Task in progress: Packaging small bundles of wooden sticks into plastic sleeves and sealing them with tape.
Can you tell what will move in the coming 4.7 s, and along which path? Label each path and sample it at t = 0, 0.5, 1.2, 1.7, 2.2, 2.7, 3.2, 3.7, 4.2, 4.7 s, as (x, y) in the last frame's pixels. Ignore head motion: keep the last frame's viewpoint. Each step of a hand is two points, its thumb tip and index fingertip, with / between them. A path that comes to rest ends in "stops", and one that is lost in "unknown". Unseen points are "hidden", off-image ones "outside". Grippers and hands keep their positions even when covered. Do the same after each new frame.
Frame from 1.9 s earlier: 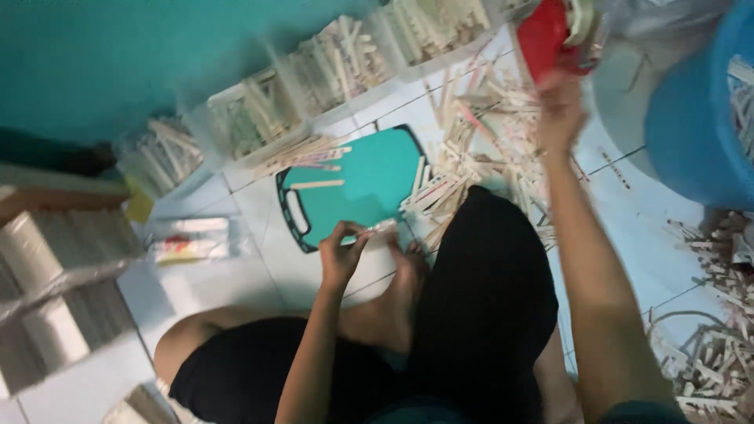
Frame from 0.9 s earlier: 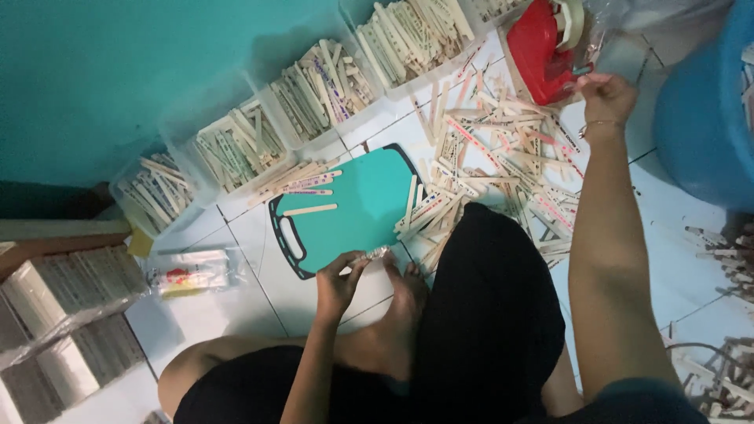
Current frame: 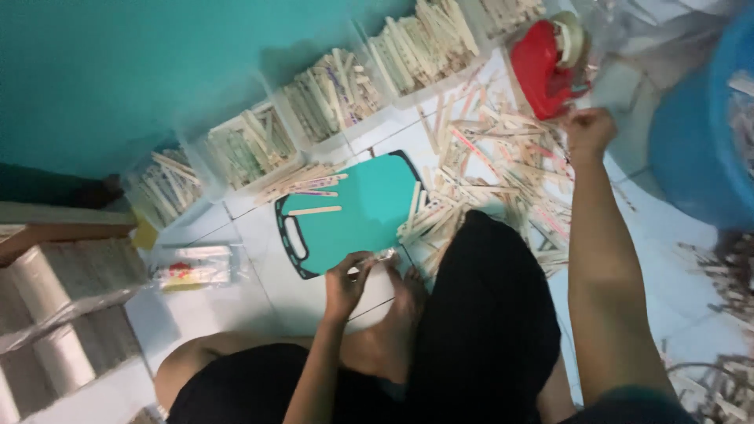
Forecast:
small plastic-wrapped stick bundle: (378, 258) (376, 263) (383, 277) (271, 366) outside hidden hidden hidden hidden hidden
stack of wrapped stick bundles: outside outside outside outside outside outside (352, 236) (358, 231) (351, 235) (346, 235)
left hand: (373, 264)/(371, 257) (376, 265)/(369, 262) (380, 275)/(378, 271) (294, 359)/(241, 356) outside outside (343, 263)/(326, 232) (352, 256)/(336, 224) (348, 254)/(332, 225) (348, 251)/(332, 224)
right hand: (591, 110)/(583, 114) (382, 251)/(390, 222) (388, 266)/(392, 267) (267, 382)/(265, 374) (321, 348)/(313, 335) (340, 335)/(334, 323) (363, 249)/(356, 213) (366, 242)/(362, 216) (589, 79)/(593, 75) (607, 64)/(621, 33)

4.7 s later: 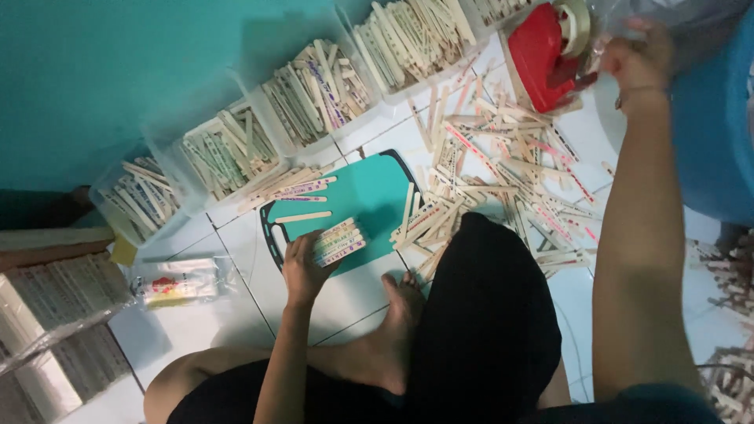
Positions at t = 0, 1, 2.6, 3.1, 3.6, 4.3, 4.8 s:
left hand: (339, 259)/(321, 233) (345, 266)/(315, 232) (354, 269)/(323, 237) (344, 261)/(324, 231) (347, 265)/(319, 238) stops
right hand: (610, 55)/(626, 21) (366, 233)/(357, 214) (414, 207)/(415, 177) (581, 55)/(599, 29) (583, 94)/(588, 92) (334, 240)/(326, 226) (347, 263)/(353, 232)

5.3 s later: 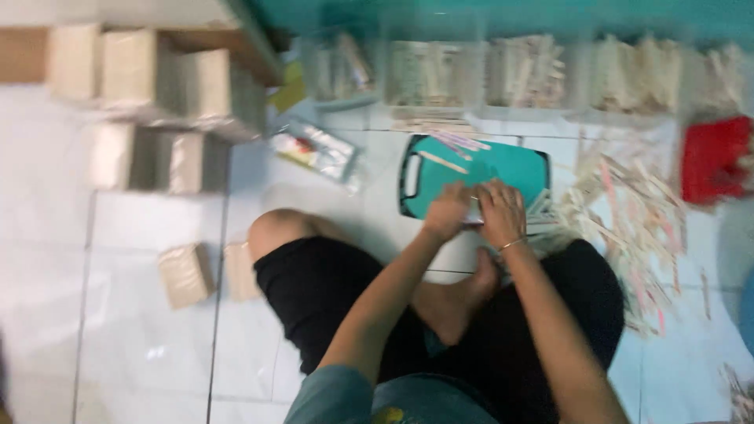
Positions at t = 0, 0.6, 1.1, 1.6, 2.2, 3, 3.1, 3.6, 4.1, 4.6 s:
stack of wrapped stick bundles: (474, 207) (275, 197) (207, 83) (181, 69) stops
bunch of loose wooden sticks: hidden hidden hidden hidden (626, 233) (648, 191) (645, 199) (638, 217) (637, 228) (636, 229)
left hand: (462, 221)/(465, 197) (301, 216)/(288, 210) (209, 111)/(211, 121) (169, 91)/(156, 116) (522, 248)/(546, 208) (516, 213)/(522, 181) (509, 213)/(514, 181) (356, 180)/(356, 175) (340, 181)/(337, 157) (333, 182)/(326, 153)
right hand: (478, 221)/(481, 191) (423, 217)/(426, 185) (465, 242)/(461, 224) (570, 270)/(572, 256) (627, 296)/(675, 266) (592, 205)/(677, 186) (602, 215)/(686, 197) (624, 237)/(675, 223) (623, 248)/(669, 233) (622, 249)/(664, 235)

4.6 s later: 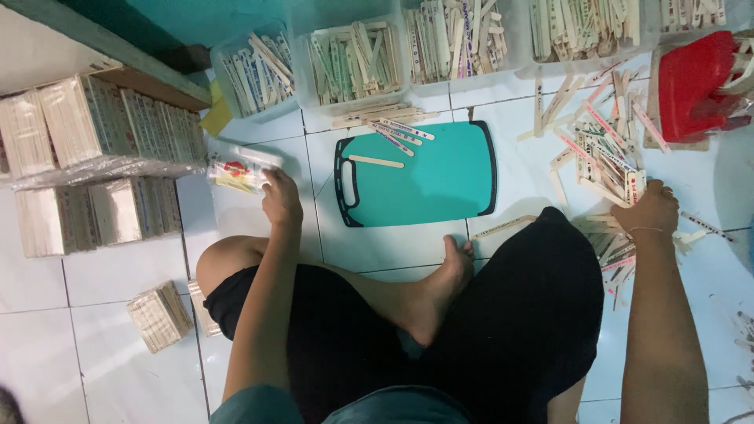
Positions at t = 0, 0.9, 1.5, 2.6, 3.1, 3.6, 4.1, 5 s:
clear plastic sleeve: hidden hidden (206, 149) (345, 171) (432, 180) (433, 173) (457, 161) (443, 161)
bunch of loose wooden sticks: (624, 183) (622, 185) (650, 188) (667, 159) (664, 172) (601, 218) (598, 217) (616, 183)
left hand: (289, 197)/(273, 169) (277, 190)/(271, 189) (171, 162)/(184, 167) (368, 190)/(369, 188) (437, 208)/(433, 169) (444, 198)/(435, 147) (461, 190)/(463, 160) (440, 200)/(445, 184)
right hand: (611, 207)/(656, 183) (609, 209)/(652, 188) (631, 200)/(680, 185) (639, 162)/(670, 164) (634, 181)/(653, 172) (597, 242)/(628, 206) (593, 265)/(607, 212) (599, 199)/(638, 184)

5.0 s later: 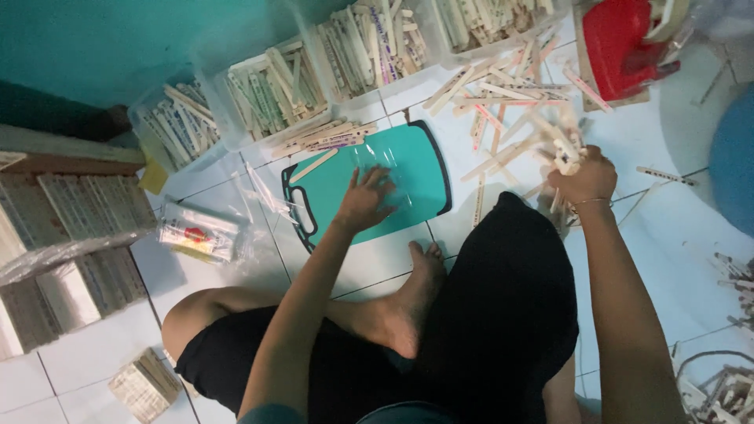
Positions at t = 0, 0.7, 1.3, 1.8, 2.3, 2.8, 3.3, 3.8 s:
bunch of loose wooden sticks: (565, 153) (547, 170) (500, 123) (496, 115) (481, 110) (481, 140) (468, 125) (470, 152)
left hand: (395, 210)/(397, 192) (523, 196)/(530, 140) (519, 144)/(502, 118) (526, 132)/(506, 113) (502, 102)/(487, 81) (494, 144)/(488, 105) (493, 106)/(474, 96) (484, 152)/(475, 135)
right hand: (553, 173)/(586, 150) (515, 164)/(533, 151) (495, 170)/(522, 129) (490, 165)/(517, 117) (510, 163)/(521, 127) (521, 147)/(550, 107) (486, 145)/(493, 123) (483, 144)/(505, 109)

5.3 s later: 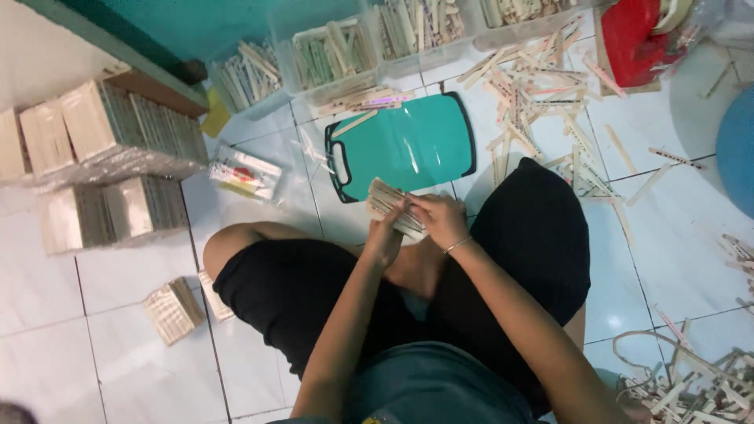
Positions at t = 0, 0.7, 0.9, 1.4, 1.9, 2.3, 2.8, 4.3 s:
bunch of loose wooden sticks: (396, 210) (393, 228) (394, 228) (388, 223) (374, 222) (377, 223) (407, 215) (400, 212)
left hand: (406, 196)/(398, 190) (407, 218)/(400, 211) (407, 218)/(397, 211) (395, 204)/(382, 206) (379, 198)/(378, 209) (379, 206)/(379, 204) (413, 194)/(399, 196) (408, 196)/(399, 197)
right hand: (411, 208)/(405, 199) (408, 223)/(409, 214) (408, 216)/(409, 211) (410, 212)/(402, 207) (424, 221)/(421, 205) (666, 80)/(671, 67) (434, 198)/(427, 190) (409, 210)/(412, 199)

